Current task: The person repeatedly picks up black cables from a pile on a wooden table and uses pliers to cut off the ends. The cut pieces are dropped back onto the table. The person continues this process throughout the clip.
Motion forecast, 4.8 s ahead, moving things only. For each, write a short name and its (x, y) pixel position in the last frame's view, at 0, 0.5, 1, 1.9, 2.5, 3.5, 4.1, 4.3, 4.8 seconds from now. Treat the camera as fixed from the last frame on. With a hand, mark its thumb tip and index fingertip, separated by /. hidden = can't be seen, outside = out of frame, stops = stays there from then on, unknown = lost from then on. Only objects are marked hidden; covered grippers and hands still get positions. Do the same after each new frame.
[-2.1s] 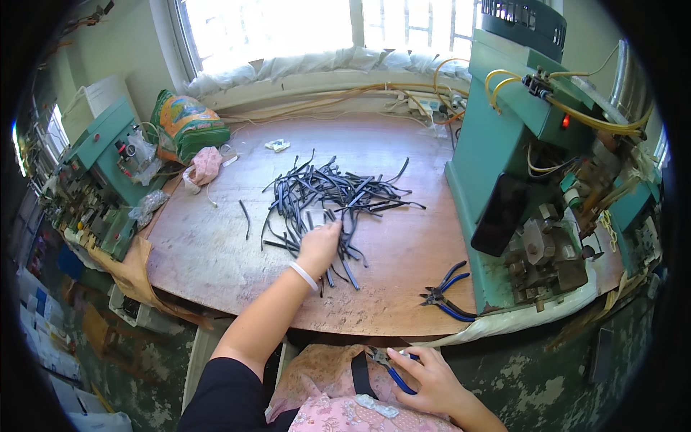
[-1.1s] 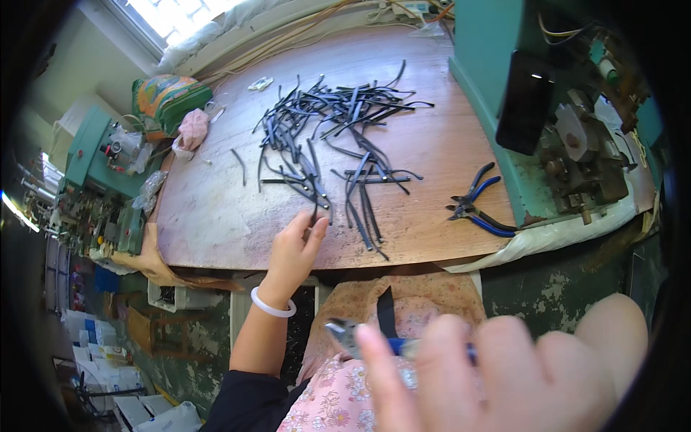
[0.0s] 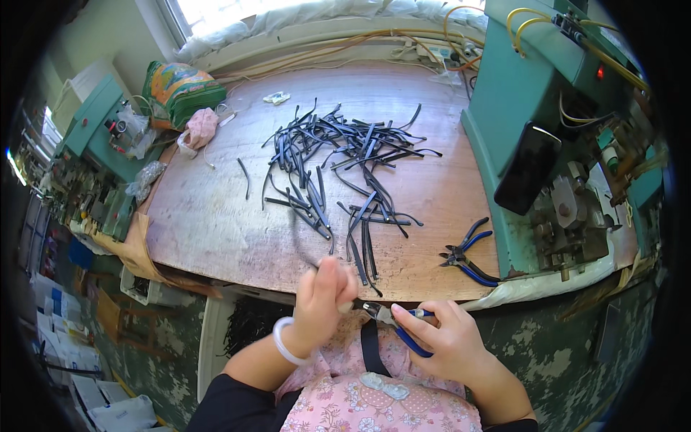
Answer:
blue-handled cutting pliers: (397, 323) (400, 322) (402, 331) (402, 327) (406, 327) (406, 329) (406, 328) stops
bunch of black cable-like strips: (322, 272) (327, 267) (349, 209) (331, 282) (347, 250) (362, 261) (333, 303) (338, 245) (353, 241)
left hand: (326, 259)/(332, 298) (323, 254)/(340, 286) (363, 208)/(362, 203) (339, 261)/(342, 296) (360, 240)/(363, 254) (377, 251)/(363, 289) (348, 284)/(357, 298) (354, 244)/(365, 254) (359, 242)/(356, 238)
right hand: (409, 347)/(391, 315) (407, 348)/(396, 310) (403, 355)/(399, 314) (411, 349)/(396, 315) (409, 353)/(403, 313) (416, 349)/(403, 316) (410, 349)/(405, 311) stops

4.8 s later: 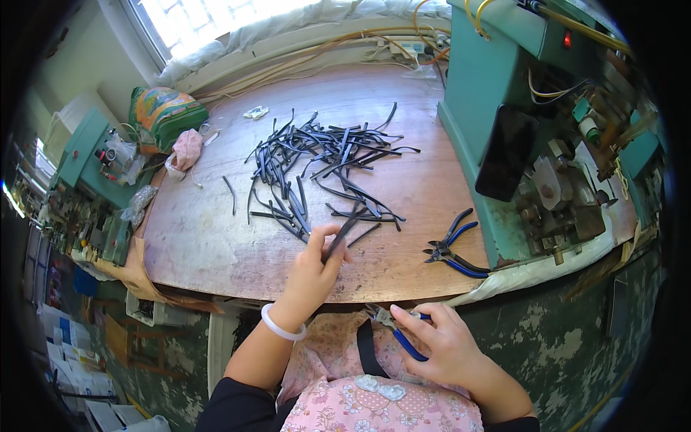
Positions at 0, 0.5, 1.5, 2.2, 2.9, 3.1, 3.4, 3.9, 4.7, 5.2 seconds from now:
blue-handled cutting pliers: (397, 327) (393, 330) (408, 319) (396, 328) (402, 328) (409, 322) (412, 322) (391, 322) (398, 319) (399, 330)
bunch of black cable-like strips: (333, 246) (323, 262) (351, 239) (338, 259) (310, 286) (345, 214) (359, 201) (335, 257) (316, 267) (352, 195)
left hand: (339, 247)/(336, 243) (325, 245)/(331, 280) (356, 242)/(355, 233) (343, 241)/(344, 281) (305, 282)/(330, 297) (361, 207)/(366, 209) (363, 198)/(366, 188) (336, 236)/(349, 268) (302, 258)/(334, 275) (352, 190)/(357, 178)
right hand: (402, 350)/(392, 311) (406, 350)/(386, 316) (406, 347)/(408, 297) (410, 344)/(390, 314) (411, 350)/(397, 313) (412, 347)/(406, 304) (409, 353)/(411, 299) (405, 340)/(389, 308) (406, 345)/(395, 305) (407, 352)/(396, 312)

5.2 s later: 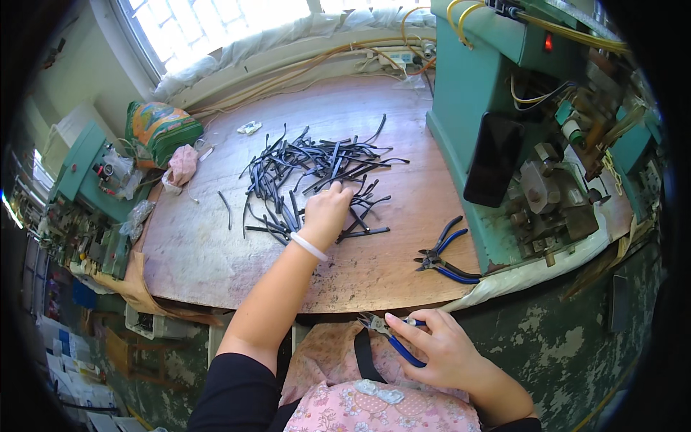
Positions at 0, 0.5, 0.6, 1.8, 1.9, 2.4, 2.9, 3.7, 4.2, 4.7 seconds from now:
bunch of black cable-like strips: (345, 207) (328, 265) (329, 265) (341, 212) (342, 213) (332, 264) (292, 311) (350, 222) (318, 254) (294, 295)
left hand: (345, 202)/(350, 191) (321, 243)/(338, 274) (322, 246)/(339, 278) (359, 203)/(340, 203) (358, 210)/(342, 208) (328, 243)/(344, 274) (281, 316)/(316, 310) (357, 228)/(349, 218) (311, 226)/(328, 257) (271, 285)/(315, 304)

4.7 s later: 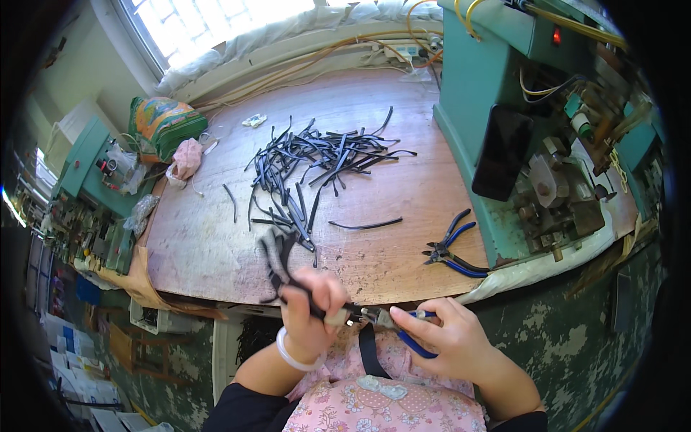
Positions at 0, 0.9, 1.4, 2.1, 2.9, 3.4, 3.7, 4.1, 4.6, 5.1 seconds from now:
blue-handled cutting pliers: (401, 327) (399, 331) (402, 319) (401, 330) (401, 332) (431, 314) (405, 329) stops
bunch of black cable-like strips: (300, 288) (366, 230) (340, 252) (303, 301) (301, 302) (292, 226) (307, 219) (313, 224) (337, 246) (320, 252)
left hand: (277, 278)/(322, 298) (373, 234)/(380, 221) (360, 253)/(354, 250) (321, 288)/(328, 305) (317, 290)/(324, 306) (306, 223)/(302, 230) (314, 223)/(301, 221) (324, 220)/(313, 209) (345, 251)/(336, 243) (336, 257)/(330, 247)
right hand: (411, 351)/(392, 316) (413, 355)/(397, 316) (408, 342)/(400, 305) (412, 354)/(394, 317) (412, 355)/(396, 319) (425, 337)/(424, 292) (408, 349)/(400, 304) (411, 352)/(404, 306) (407, 349)/(403, 304) (404, 350)/(402, 303)

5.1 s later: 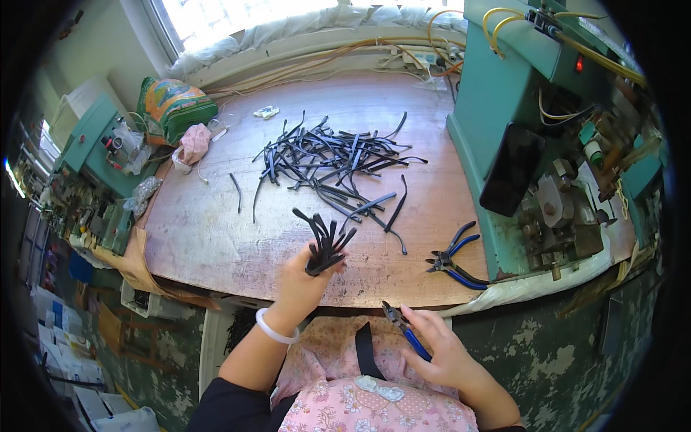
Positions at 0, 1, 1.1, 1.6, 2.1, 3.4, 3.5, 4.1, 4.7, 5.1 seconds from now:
blue-handled cutting pliers: (406, 329) (387, 337) (390, 337) (392, 336) (399, 334) (392, 336) (392, 336) (397, 338) (405, 337) (405, 324)
bunch of black cable-like strips: (324, 252) (328, 271) (316, 282) (298, 307) (371, 201) (333, 271) (333, 271) (299, 329) (385, 202) (341, 249)
left hand: (339, 258)/(334, 248) (347, 265)/(336, 288) (336, 272)/(330, 294) (325, 288)/(326, 304) (373, 204)/(372, 196) (344, 257)/(340, 288) (345, 258)/(341, 289) (318, 335)/(334, 331) (397, 210)/(388, 199) (357, 240)/(358, 255)
right hand: (402, 355)/(403, 308) (404, 359)/(385, 326) (408, 361)/(388, 326) (400, 359)/(389, 321) (402, 360)/(398, 315) (404, 358)/(389, 323) (404, 359)/(389, 324) (407, 363)/(390, 324) (408, 362)/(404, 316) (410, 351)/(405, 309)

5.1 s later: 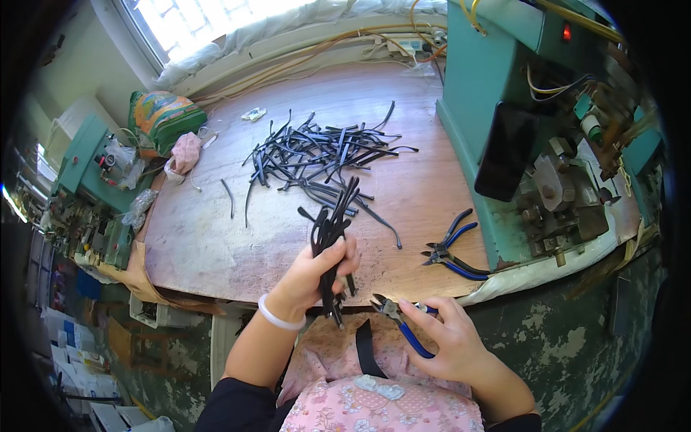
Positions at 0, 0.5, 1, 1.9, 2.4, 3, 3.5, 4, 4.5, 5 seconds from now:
blue-handled cutting pliers: (402, 322) (394, 337) (397, 341) (401, 323) (400, 333) (401, 334) (395, 340) (390, 333) (399, 336) (403, 332)
bunch of black cable-like strips: (328, 248) (299, 291) (292, 314) (329, 253) (299, 296) (306, 260) (349, 200) (321, 268) (285, 327) (324, 251)
left hand: (343, 238)/(347, 253) (300, 273)/(317, 295) (292, 307)/(308, 310) (338, 232)/(344, 254) (310, 283)/(321, 296) (312, 229)/(324, 243) (351, 201)/(353, 195) (327, 245)/(329, 276) (290, 337)/(307, 324) (333, 216)/(348, 222)
right hand: (409, 348)/(399, 306) (406, 361)/(383, 327) (408, 362)/(388, 325) (410, 349)/(398, 308) (414, 357)/(393, 321) (408, 356)/(396, 318) (404, 366)/(390, 325) (404, 352)/(385, 320) (409, 360)/(391, 324) (410, 356)/(398, 316)

